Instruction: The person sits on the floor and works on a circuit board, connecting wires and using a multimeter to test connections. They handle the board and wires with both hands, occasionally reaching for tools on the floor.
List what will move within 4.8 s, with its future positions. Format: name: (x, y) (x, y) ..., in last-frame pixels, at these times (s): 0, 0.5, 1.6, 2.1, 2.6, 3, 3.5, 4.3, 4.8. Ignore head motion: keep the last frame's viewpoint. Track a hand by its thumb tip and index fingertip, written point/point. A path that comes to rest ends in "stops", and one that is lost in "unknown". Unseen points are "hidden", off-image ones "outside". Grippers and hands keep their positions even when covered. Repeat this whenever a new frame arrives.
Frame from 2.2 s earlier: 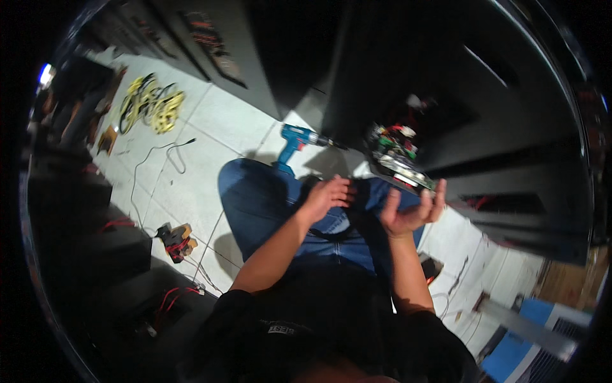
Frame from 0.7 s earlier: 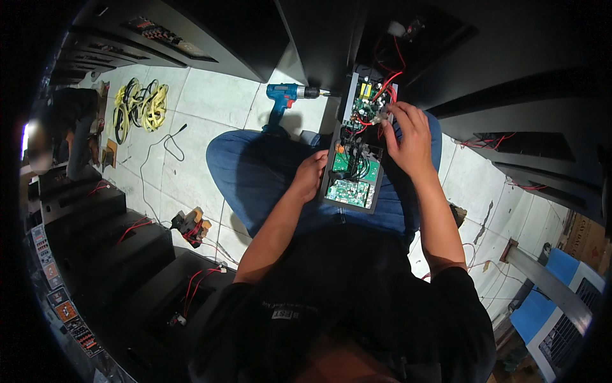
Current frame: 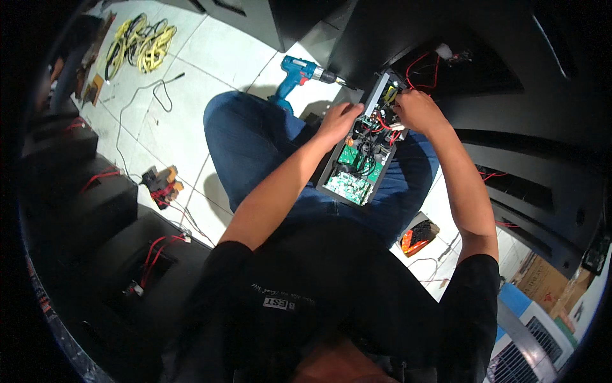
orange glue tube: hidden hidden hidden hidden hidden hidden hidden (446, 249) (434, 237)
black wire with white connector: hidden hidden (405, 127) (406, 125) (409, 115) (472, 69) (461, 74) (340, 191) (394, 188)
left hand: (360, 107)/(356, 110) (366, 99)/(368, 108) (356, 121)/(362, 125) (356, 121)/(361, 120) (359, 121)/(364, 123) (356, 123)/(364, 126) (352, 121)/(360, 123) (363, 177)/(372, 143) (398, 163)/(397, 157)
right hand: (400, 111)/(401, 106) (414, 117)/(403, 104) (421, 127)/(405, 101) (419, 123)/(406, 102) (417, 109)/(416, 97) (447, 70)/(440, 73) (449, 65)/(439, 70) (337, 174)/(354, 165) (415, 216)/(422, 215)

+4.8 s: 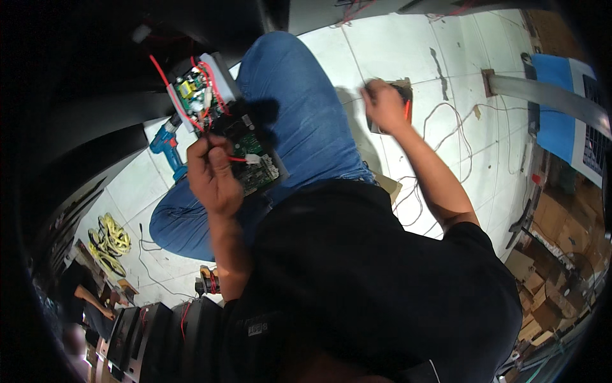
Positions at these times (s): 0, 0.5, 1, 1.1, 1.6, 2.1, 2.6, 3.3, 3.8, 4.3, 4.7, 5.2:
orange glue tube: (408, 110) (404, 114) (405, 86) (405, 81) (421, 94) (355, 75) (228, 104) (253, 123) (250, 137) (247, 136) (241, 144) (229, 125)
orange glue tube: (377, 120) (376, 111) (376, 104) (364, 95) (386, 116) hidden hidden hidden hidden hidden hidden hidden
black wire with white connector: (251, 159) (229, 153) (237, 136) (245, 147) (257, 125) (270, 103) (215, 110) (184, 141) (182, 146) (179, 147) (177, 150) (174, 147)
left hand: (218, 148)/(221, 138) (198, 138)/(197, 125) (212, 130)/(215, 114) (216, 126)/(220, 112) (227, 124)/(230, 114) (231, 124)/(232, 110) (222, 140)/(222, 124) (200, 153)/(184, 153) (202, 158)/(185, 162) (202, 159)/(184, 164) (198, 159)/(180, 164) (185, 164)/(178, 158)
right hand: (363, 104)/(369, 95) (397, 118)/(402, 119) (414, 79)/(409, 82) (417, 73)/(411, 78) (425, 88)/(421, 93) (362, 80)/(352, 71) (251, 86)/(247, 78) (231, 124)/(266, 109) (231, 139)/(258, 120) (225, 137)/(259, 120) (217, 140)/(249, 124) (217, 111)/(237, 102)

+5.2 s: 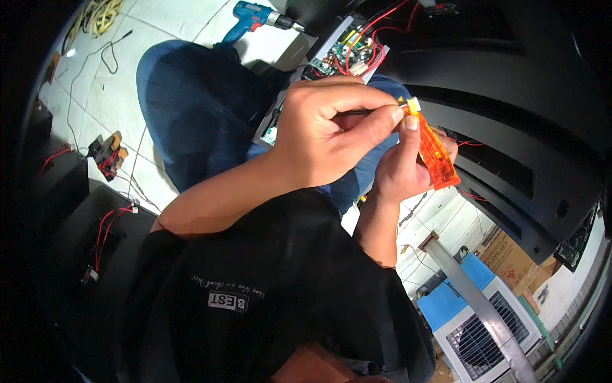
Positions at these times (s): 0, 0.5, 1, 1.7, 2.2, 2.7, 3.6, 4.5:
orange glue tube: (431, 149) (430, 143) (410, 132) (407, 127) (406, 126) (403, 127) (425, 155) (431, 159)
black wire with white connector: (412, 104) (440, 22) hidden hidden hidden hidden hidden hidden
red wire with white connector: hidden (381, 113) (381, 113) (381, 113) (381, 113) (381, 113) (395, 121) (408, 121)
left hand: (391, 114)/(394, 104) (430, 27)/(424, 24) (414, 17)/(404, 15) (414, 19)/(405, 18) (412, 21)/(402, 20) (409, 14)/(403, 12) (384, 120)/(387, 116) (393, 119)/(399, 113)
right hand: (415, 120)/(423, 133) (419, 125)/(422, 129) (406, 118)/(406, 122) (403, 114)/(403, 117) (400, 113)/(402, 118) (398, 114)/(401, 119) (421, 145)/(422, 147) (423, 143)/(427, 151)

